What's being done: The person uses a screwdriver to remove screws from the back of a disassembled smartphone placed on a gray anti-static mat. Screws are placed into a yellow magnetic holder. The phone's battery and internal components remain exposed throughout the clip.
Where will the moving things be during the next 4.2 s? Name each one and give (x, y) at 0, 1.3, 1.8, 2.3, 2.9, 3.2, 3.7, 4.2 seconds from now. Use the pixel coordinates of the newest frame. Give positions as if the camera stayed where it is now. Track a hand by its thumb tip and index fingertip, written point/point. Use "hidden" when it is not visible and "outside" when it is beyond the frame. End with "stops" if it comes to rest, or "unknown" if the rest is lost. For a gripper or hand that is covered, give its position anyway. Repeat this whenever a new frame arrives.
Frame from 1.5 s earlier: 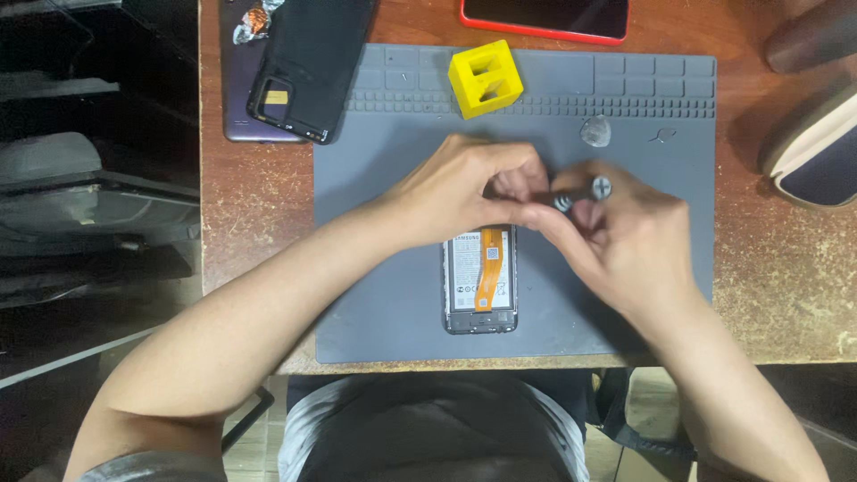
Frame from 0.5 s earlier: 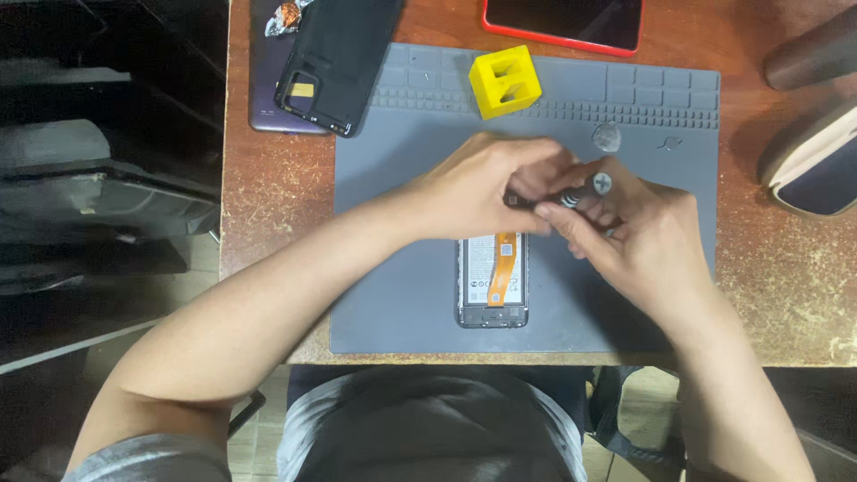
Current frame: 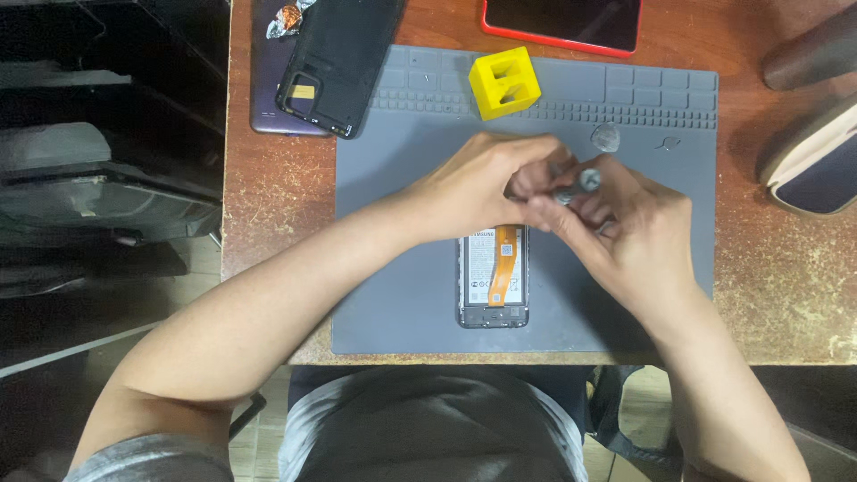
dark metal precision screwdriver: (565, 194) (632, 158) (573, 118) (559, 133) (542, 121) (533, 129) stops
left hand: (557, 234)/(558, 183) (542, 177)/(564, 146) (515, 98)/(512, 86) (509, 92)/(510, 78) (501, 80)/(505, 70) (503, 76)/(505, 68) (503, 79)/(504, 71) (493, 75)/(491, 72)
right hand: (534, 211)/(570, 204) (587, 148)/(599, 167) (543, 117)/(555, 117) (540, 133)/(543, 127) (521, 124)/(522, 120) (517, 129)/(519, 126) (522, 132)/(524, 127) (528, 134)/(528, 129)

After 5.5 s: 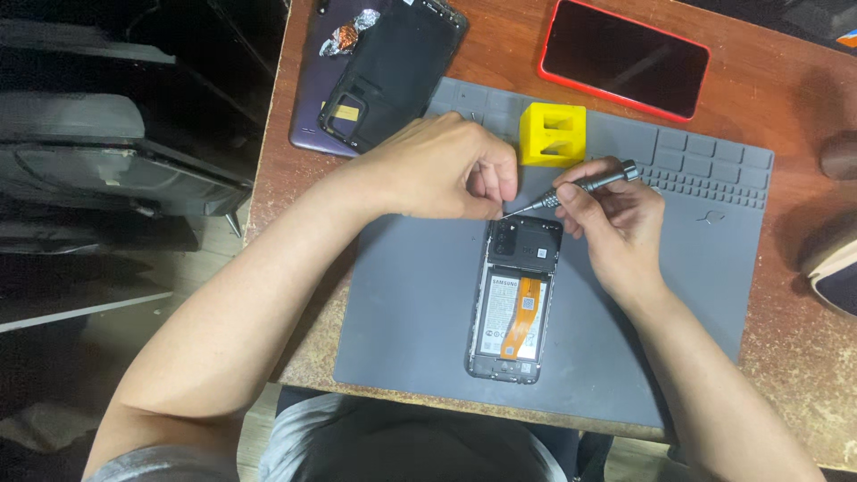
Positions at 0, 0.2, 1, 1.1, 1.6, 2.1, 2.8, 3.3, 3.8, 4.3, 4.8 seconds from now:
dark metal precision screwdriver: (573, 190) (575, 190) (576, 204) (574, 204) (563, 203) (557, 204) (554, 196) (553, 199) (556, 195) (568, 196) (549, 220)
left hand: (489, 212)/(504, 202) (492, 214)/(504, 201) (494, 208)/(507, 201) (503, 199)/(515, 195) (528, 234)/(536, 198) (538, 230)/(543, 193) (540, 231)/(549, 178) (532, 229)/(523, 200) (534, 242)/(530, 187) (507, 226)/(535, 203) (493, 179)/(516, 185)
right hand: (560, 185)/(558, 184) (563, 186)/(560, 185) (554, 195)/(563, 187) (544, 197)/(555, 188) (536, 200)/(543, 179) (523, 210)/(546, 178) (515, 202)/(556, 188) (516, 216)/(540, 174) (511, 213)/(540, 193) (522, 203)/(546, 198) (523, 221)/(528, 219)

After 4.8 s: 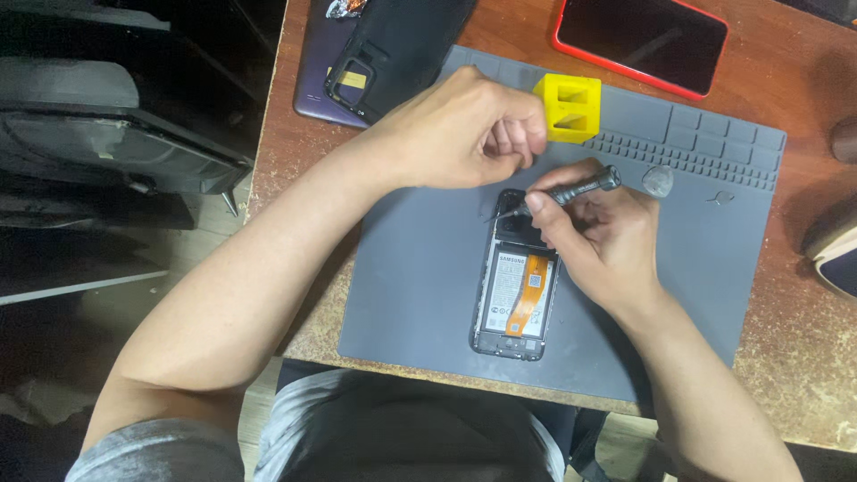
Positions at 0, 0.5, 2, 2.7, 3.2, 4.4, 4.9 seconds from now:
left hand: (505, 153)/(529, 159) (505, 151)/(527, 154) (497, 187)/(517, 180) (522, 230)/(511, 193) (522, 224)/(524, 194) (536, 222)/(572, 180) (545, 229)/(560, 182)
right hand: (535, 196)/(538, 195) (534, 195)/(535, 190) (548, 184)/(555, 187) (543, 198)/(545, 179) (536, 203)/(550, 196) (531, 207)/(534, 195) (520, 216)/(557, 193)

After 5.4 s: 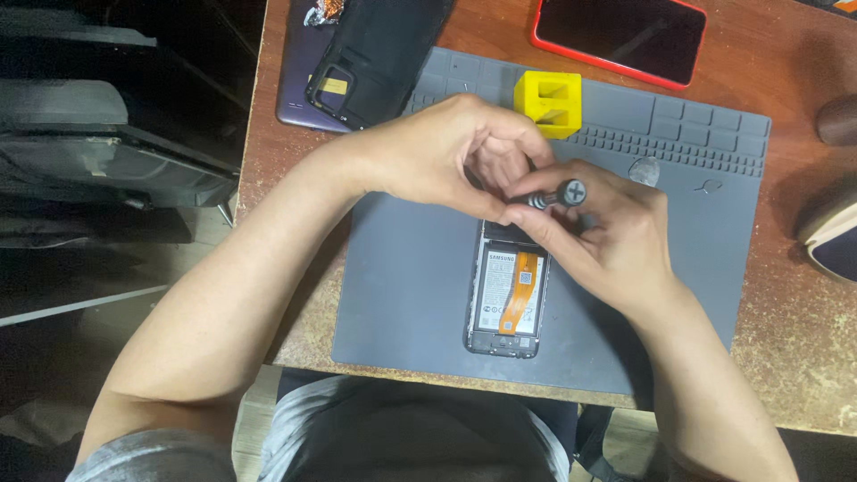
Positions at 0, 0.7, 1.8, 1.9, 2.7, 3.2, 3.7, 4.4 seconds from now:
dark metal precision screwdriver: (540, 201) (557, 186) (553, 193) (552, 193) (619, 141) (604, 147) (595, 148) (601, 144)
left hand: (522, 227)/(537, 189) (501, 206)/(522, 193) (499, 190)/(510, 186) (496, 191)/(510, 186) (524, 157)/(544, 133) (501, 201)/(513, 189) (509, 182)/(520, 173) (510, 186)/(522, 171)
right hand: (511, 212)/(523, 183) (522, 191)/(542, 181) (526, 190)/(537, 189) (525, 191)/(537, 192) (602, 126)/(604, 138) (586, 133)/(588, 144) (578, 136)/(577, 146) (588, 131)/(583, 140)

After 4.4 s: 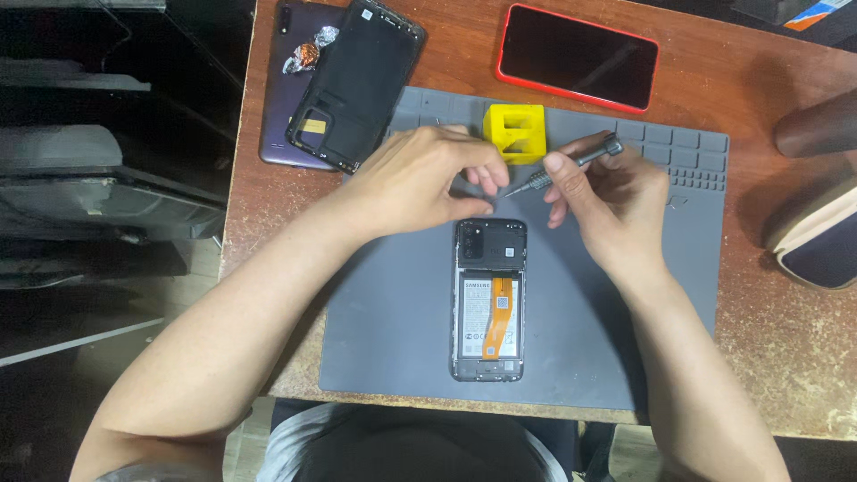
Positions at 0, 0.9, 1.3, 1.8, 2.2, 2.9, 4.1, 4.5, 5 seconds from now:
dark metal precision screwdriver: (565, 167) (581, 158) (585, 155) (599, 149) (554, 155) (513, 151) (532, 214) stops
left hand: (483, 210)/(492, 195) (477, 187)/(483, 179) (475, 158)/(480, 114) (467, 141)/(503, 107) (447, 100)/(467, 73) (457, 111)/(469, 95) (463, 197)/(468, 187) (452, 226)/(462, 214) (453, 228)/(463, 217)
right hand: (551, 157)/(549, 165) (570, 145)/(568, 154) (573, 144)/(577, 155) (587, 137)/(592, 141) (542, 148)/(546, 142) (507, 153)/(510, 137) (520, 205)/(522, 204) (515, 210)/(513, 210) (516, 205)/(515, 205)

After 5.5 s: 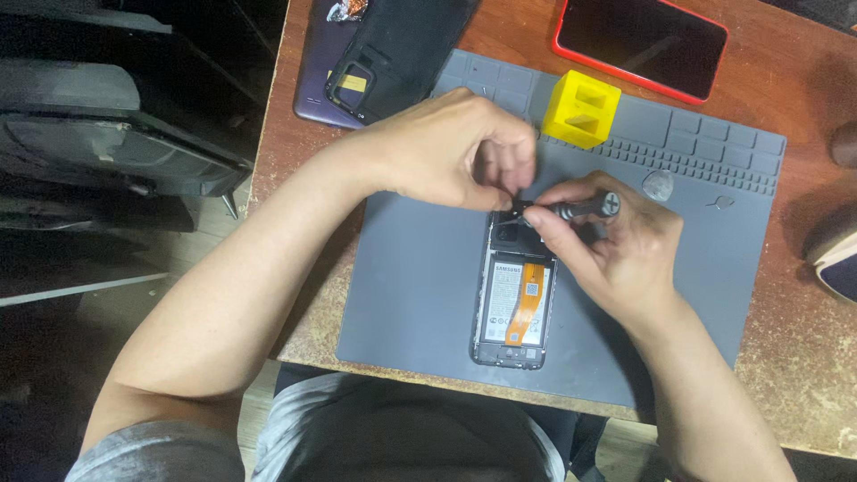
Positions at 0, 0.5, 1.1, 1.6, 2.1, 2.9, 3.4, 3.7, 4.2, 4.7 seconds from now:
dark metal precision screwdriver: (562, 212) (555, 218) (550, 202) (549, 218) (550, 205) (634, 157) (598, 144) (591, 146) (613, 159) (573, 226)
left hand: (498, 206)/(516, 191) (524, 243)/(521, 210) (528, 237)/(519, 207) (518, 257)/(544, 210) (529, 251)/(524, 202) (545, 103)/(548, 83) (527, 106)/(532, 85) (527, 111)/(532, 94) (526, 122)/(531, 102) (505, 224)/(505, 204)
right hand: (534, 205)/(546, 198) (515, 225)/(544, 196) (530, 214)/(545, 201) (519, 218)/(529, 209) (513, 220)/(544, 195) (638, 140)/(624, 140) (604, 135)/(583, 128) (596, 139)/(577, 131) (616, 147)/(593, 146) (565, 210)/(553, 223)

